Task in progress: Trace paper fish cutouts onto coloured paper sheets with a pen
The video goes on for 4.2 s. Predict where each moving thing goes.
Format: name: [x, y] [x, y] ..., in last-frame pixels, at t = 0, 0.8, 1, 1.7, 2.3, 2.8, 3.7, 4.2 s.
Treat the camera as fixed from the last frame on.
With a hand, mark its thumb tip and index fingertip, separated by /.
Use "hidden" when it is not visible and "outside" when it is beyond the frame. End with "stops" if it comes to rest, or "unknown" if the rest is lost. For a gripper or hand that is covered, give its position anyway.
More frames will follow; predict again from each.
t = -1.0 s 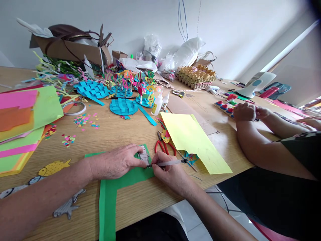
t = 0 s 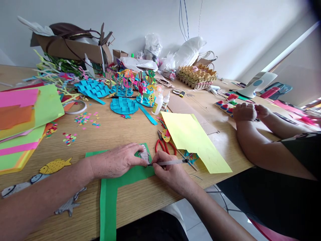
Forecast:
ballpoint pen with black ends: [169, 163] [171, 161] [171, 160] [169, 156] [164, 146] [158, 142] stops
right hand: [156, 166]/[156, 168] [159, 166]/[158, 167] [159, 165]/[158, 166] [158, 163]/[156, 162] [157, 159]/[155, 159] [154, 156]/[153, 158] [152, 154]/[151, 155] [153, 151]/[152, 152]

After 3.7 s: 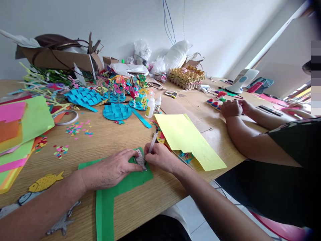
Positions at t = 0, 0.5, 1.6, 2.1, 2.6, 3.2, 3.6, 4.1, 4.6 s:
ballpoint pen with black ends: [152, 144] [154, 143] [182, 193] [181, 191] [182, 191] [181, 190] [181, 190] [180, 188] [179, 187]
grey-white paper fish cutout: [140, 159] [140, 159] [141, 161] [141, 162] [141, 161] [141, 150] [116, 153] [80, 160] [92, 152]
left hand: [132, 168]/[147, 171] [132, 167]/[147, 171] [132, 168]/[146, 172] [133, 160]/[143, 158] [139, 159]/[142, 159] [141, 153]/[142, 153] [119, 153]/[126, 149] [81, 161]/[98, 150] [87, 155]/[103, 143]
right hand: [147, 158]/[146, 159] [148, 155]/[147, 156] [163, 175]/[156, 177] [166, 176]/[159, 174] [166, 177]/[160, 174] [166, 176]/[159, 174] [166, 176]/[159, 174] [162, 176]/[158, 170] [163, 177]/[158, 171]

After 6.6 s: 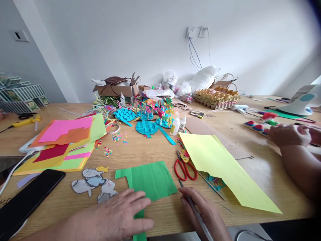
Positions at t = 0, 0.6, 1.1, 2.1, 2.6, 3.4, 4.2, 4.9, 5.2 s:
ballpoint pen with black ends: [197, 214] [187, 205] [185, 201] [188, 205] [188, 207] [185, 207] [203, 205] [200, 204] [179, 180]
green paper sheet: [146, 183] [146, 183] [149, 177] [151, 179] [151, 178] [149, 176] [161, 180] [157, 195] [156, 195]
left hand: [130, 235]/[150, 227] [151, 226]/[158, 218] [148, 216]/[158, 210] [155, 205]/[160, 204] [159, 204]/[160, 205] [153, 203]/[153, 204] [149, 196]/[149, 199] [143, 193]/[151, 178] [145, 193]/[151, 179]
right hand: [183, 196]/[176, 191] [178, 192]/[171, 187] [176, 189]/[169, 184] [173, 191]/[169, 183] [172, 195]/[168, 187] [171, 194]/[165, 186] [189, 198]/[181, 187] [189, 185]/[180, 180] [163, 166]/[157, 165]

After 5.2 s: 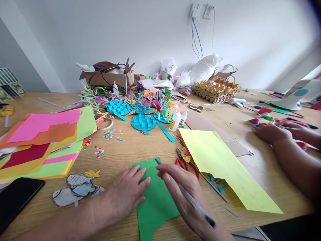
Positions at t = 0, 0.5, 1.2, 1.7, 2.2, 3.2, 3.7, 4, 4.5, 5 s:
ballpoint pen with black ends: [186, 194] [171, 181] [171, 179] [163, 184] [162, 182] stops
green paper sheet: [154, 199] [155, 199] [155, 196] [152, 193] stops
left hand: [142, 199]/[149, 181] [143, 195]/[150, 181] [139, 180]/[146, 181] [141, 180]/[148, 178] [138, 179]/[146, 176] [139, 174]/[146, 174] [137, 175]/[146, 175] [137, 175]/[146, 174] [138, 176]/[145, 174] [139, 176]/[146, 175]
right hand: [166, 175]/[158, 173] [158, 172]/[156, 173] [159, 171]/[155, 174] [154, 176]/[149, 174] [154, 175]/[147, 172] stops

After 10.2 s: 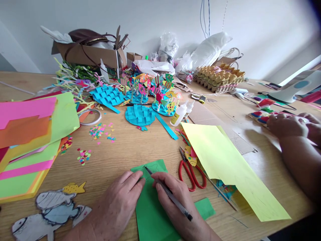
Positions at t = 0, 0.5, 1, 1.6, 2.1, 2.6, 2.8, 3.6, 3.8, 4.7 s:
ballpoint pen with black ends: [169, 193] [168, 193] [168, 192] [169, 192] [169, 193] [169, 193] [169, 192] [170, 192] [175, 194] [175, 209]
green paper sheet: [152, 203] [152, 203] [152, 203] [152, 202] [152, 202] [152, 202] [152, 202] [152, 203] [152, 204] [155, 210]
left hand: [135, 186]/[145, 181] [133, 185]/[145, 182] [133, 184]/[145, 181] [134, 185]/[145, 181] [132, 185]/[145, 181] [133, 185]/[145, 181] [132, 185]/[145, 181] [132, 185]/[145, 182] [134, 184]/[144, 183] [133, 183]/[140, 191]
right hand: [157, 183]/[149, 180] [157, 184]/[149, 180] [157, 183]/[150, 179] [158, 184]/[150, 179] [158, 184]/[150, 179] [157, 183]/[150, 179] [158, 182]/[150, 178] [159, 183]/[151, 179] [163, 185]/[154, 182] [162, 200]/[154, 201]

